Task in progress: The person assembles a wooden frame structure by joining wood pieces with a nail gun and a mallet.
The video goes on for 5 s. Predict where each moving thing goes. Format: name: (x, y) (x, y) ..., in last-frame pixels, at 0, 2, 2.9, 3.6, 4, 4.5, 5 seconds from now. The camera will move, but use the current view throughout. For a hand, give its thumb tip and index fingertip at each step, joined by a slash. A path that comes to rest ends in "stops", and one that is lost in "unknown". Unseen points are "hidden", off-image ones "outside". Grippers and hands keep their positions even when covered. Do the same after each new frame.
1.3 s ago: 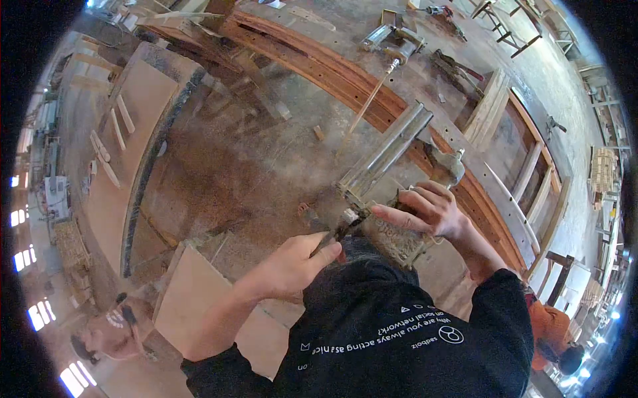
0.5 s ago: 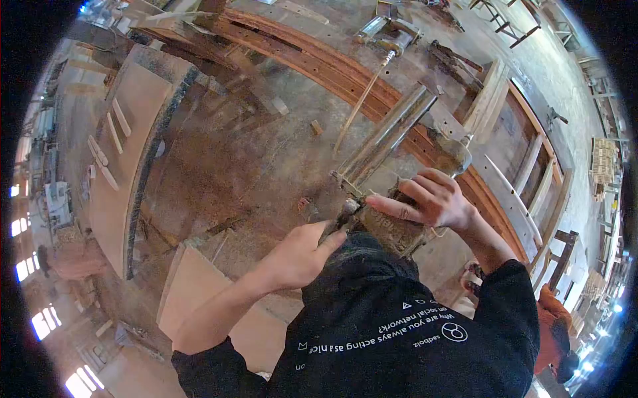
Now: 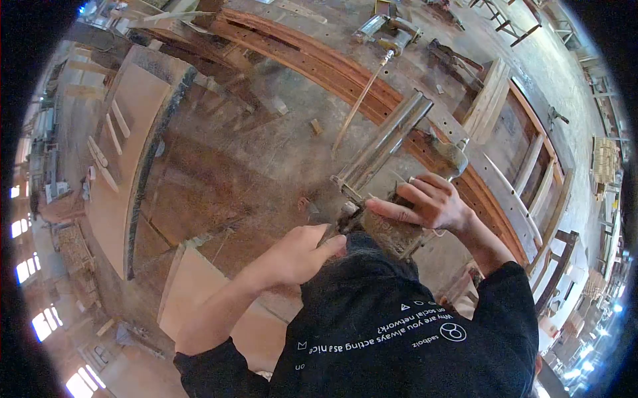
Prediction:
yellow-handled nail gun: (409, 183) (373, 143) (470, 102) (442, 90) stops
grey nail gun: (389, 33) (389, 33) (413, 35) outside outside outside outside
dark metal pliers: (339, 224) (303, 155) (342, 14) stops
beige air hose: (365, 90) (365, 90) hidden hidden (352, 53) (361, 44) (377, 40)
left hand: (341, 240)/(335, 248) (279, 152)/(282, 143) (412, 52)/(398, 42) outside outside outside outside
right hand: (399, 205)/(369, 207) (346, 152)/(316, 127) (485, 81)/(485, 85) (455, 69)/(447, 74) (374, 9)/(381, 15) (382, 3)/(377, 8) (413, 17)/(394, 18)

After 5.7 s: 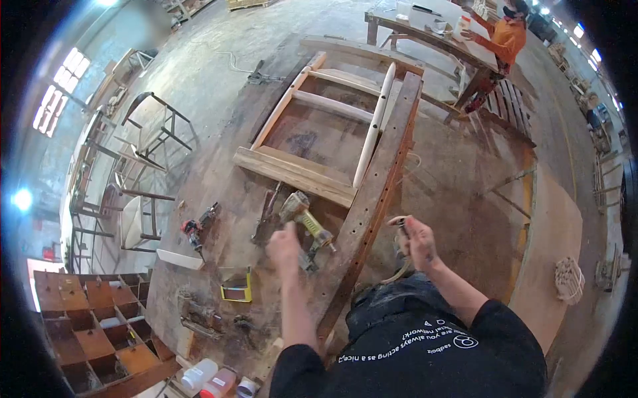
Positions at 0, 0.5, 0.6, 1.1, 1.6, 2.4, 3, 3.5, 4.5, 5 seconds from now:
yellow-handled nail gun: (302, 224) (299, 207) (318, 186) (366, 197) (312, 221) (280, 252) (318, 222) (305, 215) (389, 159) (406, 147)
beige air hose: (401, 227) (401, 202) (399, 210) (411, 232) (376, 245) (415, 181) (430, 196) (422, 220) (445, 231) (455, 236)
left hand: (287, 231)/(279, 238) (322, 198)/(323, 206) (336, 174)/(345, 186) (410, 176)/(425, 192) (362, 200)/(352, 200) (328, 225)/(316, 223) (366, 198)/(341, 190) (357, 193)/(347, 189) (420, 181)/(395, 166) (409, 218)/(406, 205)
right hand: (410, 218)/(394, 226) (406, 199)/(398, 206) (406, 206)/(396, 211) (422, 225)/(405, 229) (380, 244)/(365, 252) (445, 132)/(416, 136) (429, 147)/(440, 169) (440, 155)/(426, 147) (401, 174)/(388, 167) (422, 127)/(427, 150)

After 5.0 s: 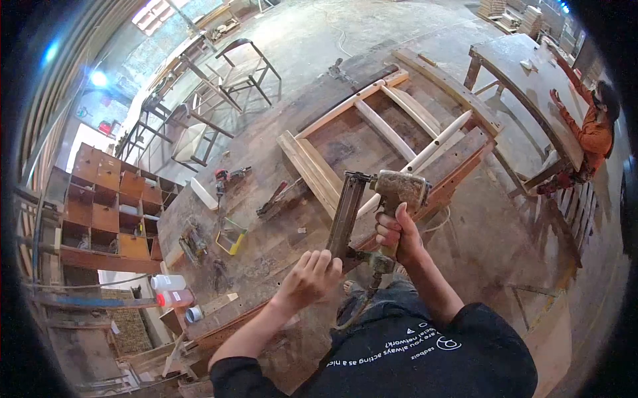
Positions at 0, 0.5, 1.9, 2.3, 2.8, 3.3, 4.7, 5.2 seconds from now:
yellow-handled nail gun: (381, 211) (382, 215) (275, 224) (276, 220) (281, 223) (287, 228) (288, 237) (292, 239)
beige air hose: (354, 315) (349, 320) (266, 290) (257, 282) (258, 281) (261, 286) (260, 293) (261, 296)
left hand: (335, 273)/(335, 261) (351, 283)/(333, 284) (207, 242)/(208, 243) (229, 232)/(230, 230) (229, 232)/(233, 226) (230, 232)/(233, 227) (277, 232)/(274, 234) (276, 237)/(273, 236)
right hand: (404, 200)/(399, 225) (404, 203)/(397, 226) (272, 216)/(281, 218) (274, 211)/(281, 217) (277, 225)/(282, 220) (284, 232)/(288, 232) (283, 239)/(285, 241) (287, 239)/(291, 240)

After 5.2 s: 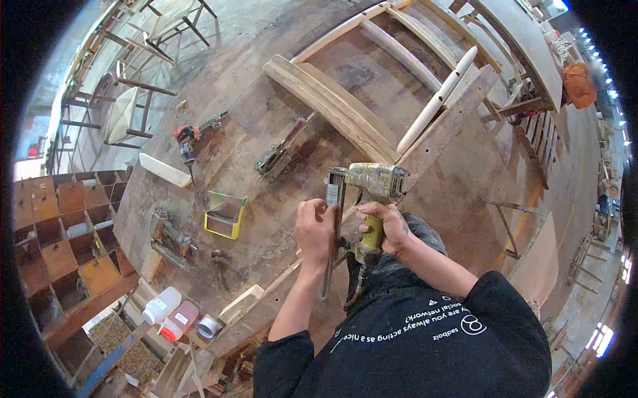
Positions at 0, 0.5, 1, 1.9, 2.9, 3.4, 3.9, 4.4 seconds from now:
yellow-handled nail gun: (367, 204) (365, 205) (365, 202) (357, 208) (334, 199) (333, 204) (336, 201) (335, 206)
beige air hose: (353, 298) (351, 297) (350, 299) (348, 302) (335, 312) (339, 309) (340, 312) (336, 324)
silver strip of nails: (332, 195) (333, 197) (336, 195) hidden (294, 189) (298, 199) (301, 209) (300, 201)
left hand: (332, 206)/(323, 205) (334, 211)/(327, 205) (334, 210)/(325, 206) (332, 201)/(326, 190) (295, 200)/(290, 196) (295, 211)/(286, 195) (303, 225)/(297, 218) (300, 218)/(299, 220)
right hand: (362, 207)/(363, 206) (360, 210)/(361, 209) (359, 209)/(359, 207) (343, 219)/(344, 211) (322, 209)/(326, 201) (325, 213)/(327, 212) (332, 209)/(332, 207) (331, 211)/(330, 213)

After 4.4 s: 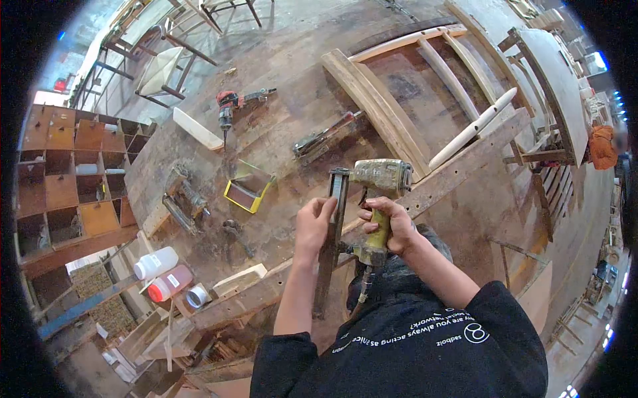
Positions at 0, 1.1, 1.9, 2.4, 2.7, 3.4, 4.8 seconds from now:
yellow-handled nail gun: (371, 199) (350, 197) stops
dark metal pliers: (235, 236) (235, 236) (235, 236) (235, 236) hidden hidden (222, 240)
beige air hose: (356, 310) (347, 244) (346, 238) stops
left hand: (334, 203)/(331, 205) (290, 190)/(306, 210) (294, 173)/(310, 195) (306, 196)/(311, 209) (301, 224)/(299, 233) (543, 193)/(538, 191) (226, 229)/(227, 240)
right hand: (370, 200)/(367, 203) (371, 171)/(349, 189) (324, 212)/(319, 201) (345, 248)/(334, 235) (440, 233)/(435, 220) (550, 229)/(549, 224) (510, 170)/(507, 166)

